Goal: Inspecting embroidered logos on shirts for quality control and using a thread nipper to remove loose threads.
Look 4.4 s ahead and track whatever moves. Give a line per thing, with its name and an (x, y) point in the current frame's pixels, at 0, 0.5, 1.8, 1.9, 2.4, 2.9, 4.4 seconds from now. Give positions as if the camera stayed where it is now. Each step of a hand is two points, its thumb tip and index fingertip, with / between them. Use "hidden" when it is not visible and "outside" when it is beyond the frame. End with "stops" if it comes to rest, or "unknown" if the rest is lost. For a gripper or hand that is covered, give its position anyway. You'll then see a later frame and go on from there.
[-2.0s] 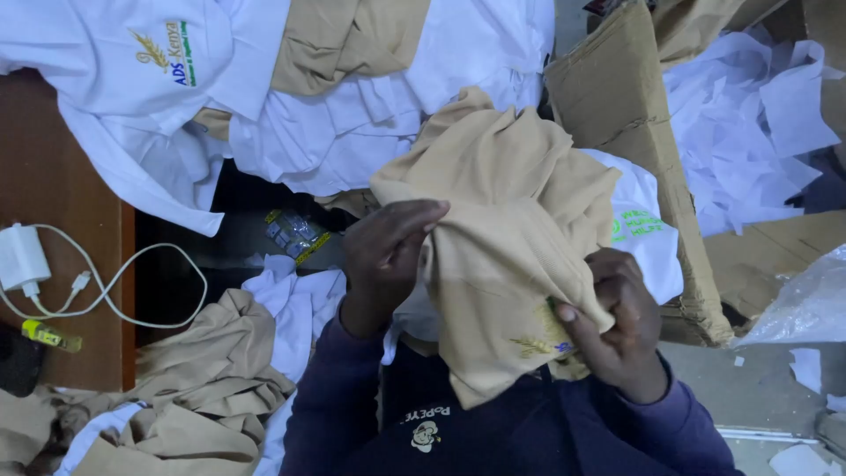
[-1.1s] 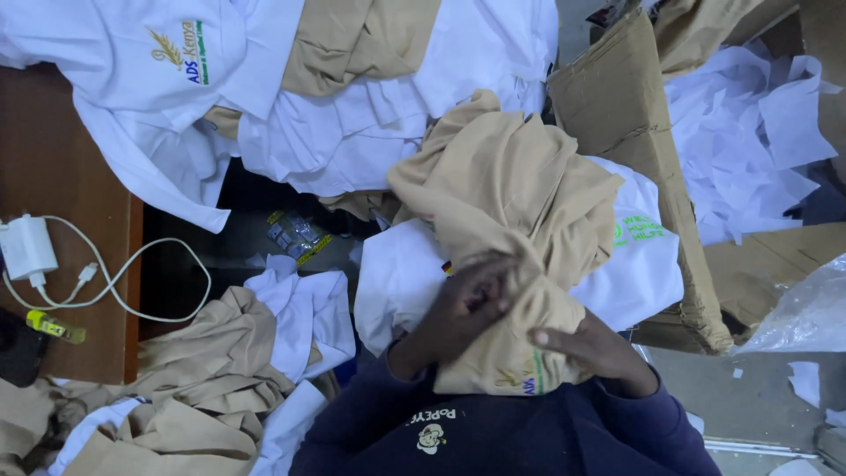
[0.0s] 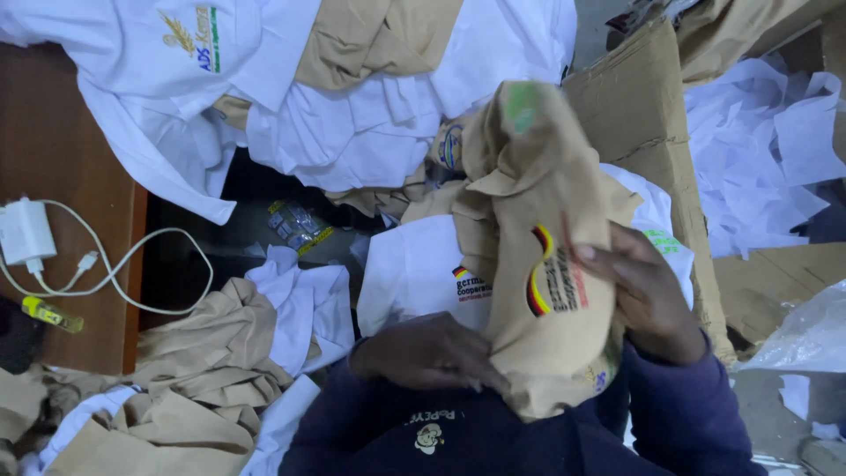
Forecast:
beige embroidered polo shirt: (545, 251) (550, 248) (549, 236) (548, 235) (548, 235) (551, 233) (524, 238)
pink thread nipper: (525, 295) (536, 297) (521, 285) (521, 284) (527, 279) (521, 287) (96, 334)
left hand: (482, 388)/(510, 392) (531, 310)/(550, 281) (525, 304)/(544, 288) (522, 302)/(543, 288) (528, 292)/(542, 286) (533, 302)/(546, 290) (103, 325)/(72, 324)
right hand: (578, 250)/(557, 247) (568, 309)/(568, 312) (575, 298)/(578, 316) (574, 298)/(576, 315) (569, 301)/(574, 320) (581, 291)/(577, 311) (532, 288)/(529, 252)

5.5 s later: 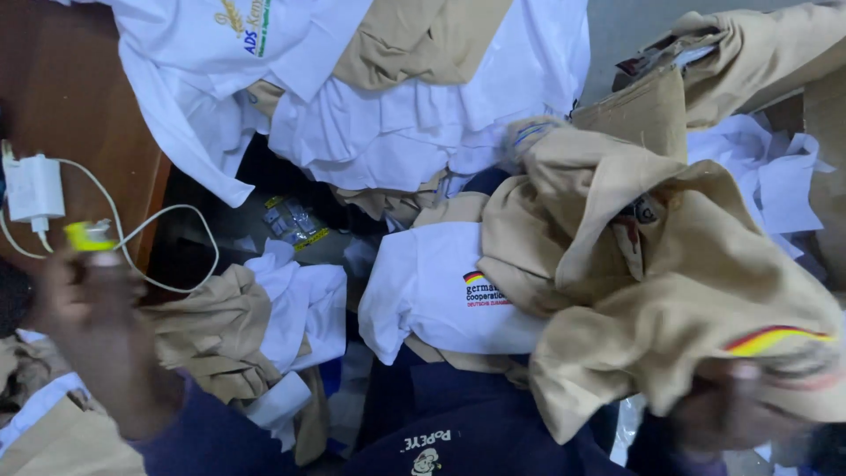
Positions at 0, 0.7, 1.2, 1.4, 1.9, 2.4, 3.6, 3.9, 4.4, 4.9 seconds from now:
beige embroidered polo shirt: (661, 278) (567, 247) (562, 237) (560, 238) (558, 241) (557, 241) (564, 236) (561, 235) (554, 241) (555, 242)
yellow lighter: (90, 239) (506, 297) (504, 298) (501, 299) (501, 297) (504, 294) (494, 264) (491, 263) (498, 296) (502, 297)
left hand: (111, 264)/(124, 261) (513, 297)/(512, 312) (503, 272)/(514, 309) (501, 275)/(512, 310) (502, 269)/(509, 309) (501, 265)/(514, 305) (514, 268)/(502, 262) (517, 269)/(500, 260) (495, 269)/(505, 305) (494, 273)/(500, 304)
right hand: (730, 357)/(717, 356) (532, 314)/(536, 306) (509, 301)/(513, 293) (512, 299)/(515, 289) (514, 299)/(521, 296) (507, 303)/(513, 294) (553, 295)/(546, 266) (550, 293)/(542, 266) (535, 311)/(529, 291) (532, 313)/(528, 292)

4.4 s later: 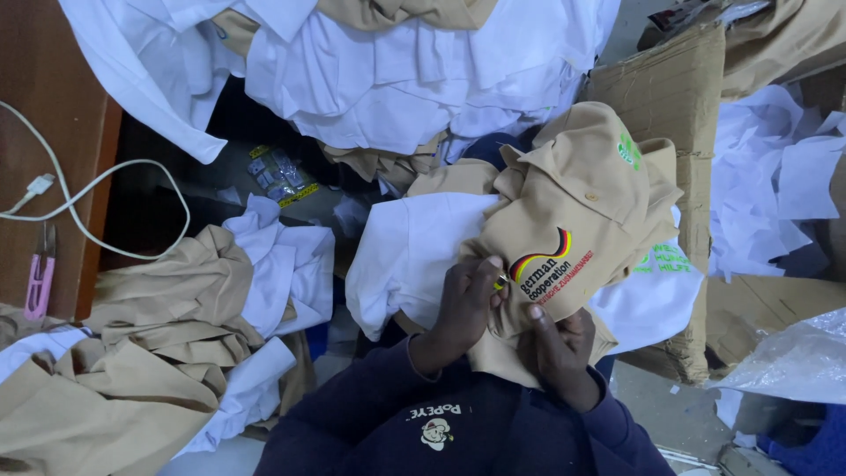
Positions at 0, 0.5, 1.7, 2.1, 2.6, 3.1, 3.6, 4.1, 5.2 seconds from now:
beige embroidered polo shirt: (568, 231) (570, 234) (538, 246) (556, 239) (564, 236) (576, 251) (594, 245) (595, 236) (593, 236)
yellow lighter: (498, 284) (501, 285) (23, 249) outside (14, 255) stops
pink thread nipper: (41, 275) (41, 275) (41, 275) (41, 275) (41, 275) (24, 277) (539, 285) stops
left hand: (499, 258)/(505, 296) (497, 261)/(500, 295) (39, 256)/outside outside (92, 270)/(26, 274) (183, 255)/(185, 248) (550, 309)/(565, 278) (544, 302)/(565, 276) (545, 302)/(563, 278)
right hand: (537, 306)/(534, 284) (534, 310)/(532, 287) (544, 296)/(557, 269) (552, 293)/(566, 265) (558, 295)/(568, 275) (572, 308)/(575, 298) (579, 316)/(577, 307) stops

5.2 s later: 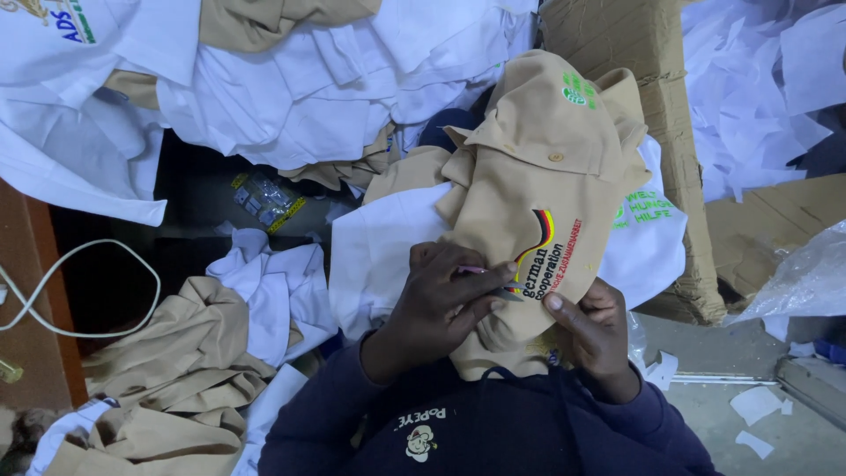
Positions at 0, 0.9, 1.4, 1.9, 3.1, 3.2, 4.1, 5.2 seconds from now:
pink thread nipper: (486, 276) (487, 278) (509, 298) (496, 278) (498, 289) (499, 290) (498, 289) (516, 287)
left hand: (501, 298)/(514, 269) (497, 294)/(512, 274) (513, 310)/(520, 273) (512, 296)/(520, 263) (518, 294)/(525, 269) (519, 293)/(527, 274) (516, 294)/(526, 268) (522, 300)/(524, 269)
right hand: (550, 297)/(544, 287) (545, 295)/(541, 289) (528, 304)/(511, 281) (564, 263)/(555, 278) (554, 271)/(550, 274) (553, 274)/(547, 270) stops

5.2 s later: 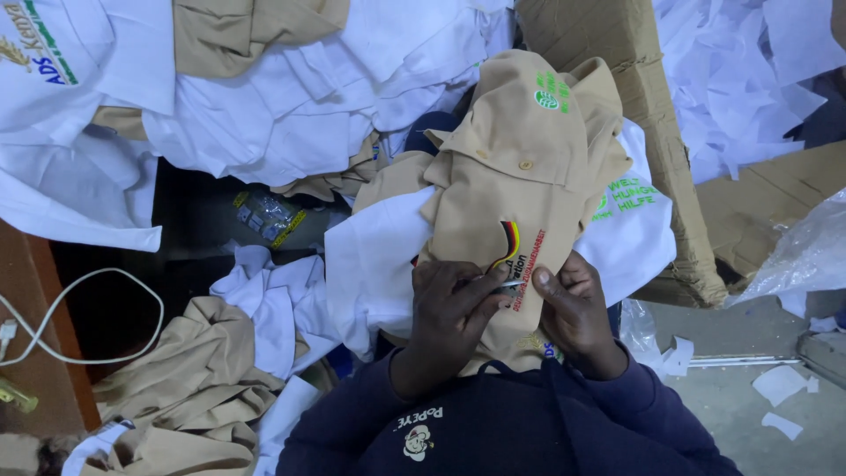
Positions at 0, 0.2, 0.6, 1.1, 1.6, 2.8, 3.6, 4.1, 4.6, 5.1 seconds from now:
pink thread nipper: (500, 282) (503, 281) (487, 276) (516, 387) (442, 238) (479, 281) stops
left hand: (507, 295)/(506, 264) (507, 288)/(506, 265) (500, 284)/(497, 254) (524, 404)/(544, 377) (446, 251)/(458, 217) (480, 294)/(488, 259) (480, 290)/(488, 260) (484, 292)/(493, 260) stops
right hand: (535, 267)/(527, 261) (535, 266)/(526, 263) (531, 271)/(526, 263) (499, 331)/(501, 273) (512, 306)/(511, 277) (513, 273)/(513, 261) (515, 274)/(515, 257) (517, 276)/(515, 257) (517, 281)/(517, 265) (511, 281)/(511, 272)

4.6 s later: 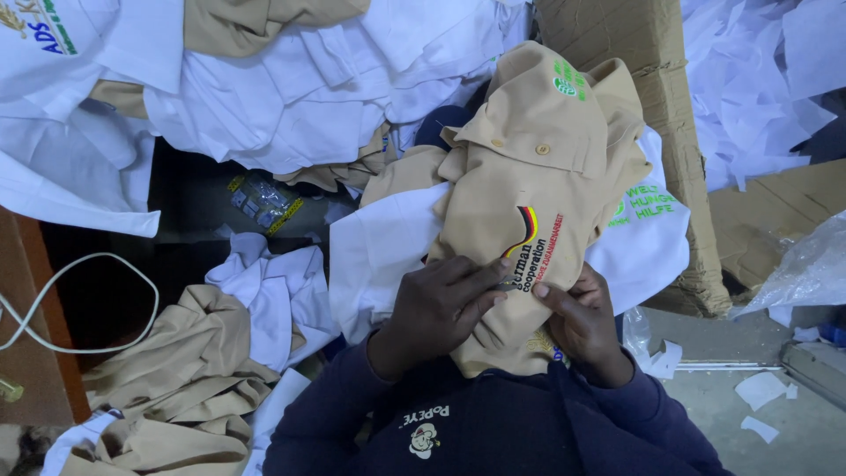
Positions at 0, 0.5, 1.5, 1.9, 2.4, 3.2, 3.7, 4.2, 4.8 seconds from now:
beige embroidered polo shirt: (539, 205) (539, 206) (536, 207) (537, 207) (537, 207) (538, 207) (502, 225) stops
pink thread nipper: (500, 286) (502, 285) (502, 281) (504, 281) (502, 286) (474, 289) (348, 223) (356, 218) (354, 216)
left hand: (504, 295)/(511, 267) (507, 293)/(510, 268) (504, 289)/(509, 266) (500, 286)/(510, 268) (501, 292)/(509, 270) (504, 305)/(502, 251) (407, 233)/(389, 221) (389, 223)/(382, 224) (378, 218)/(384, 212)
right hand: (535, 286)/(536, 270) (530, 286)/(530, 277) (530, 285)/(532, 275) (531, 286)/(532, 274) (532, 286)/(533, 273) (543, 297)/(534, 266) (580, 282)/(577, 261) (580, 301)/(559, 300) (577, 291)/(557, 291)

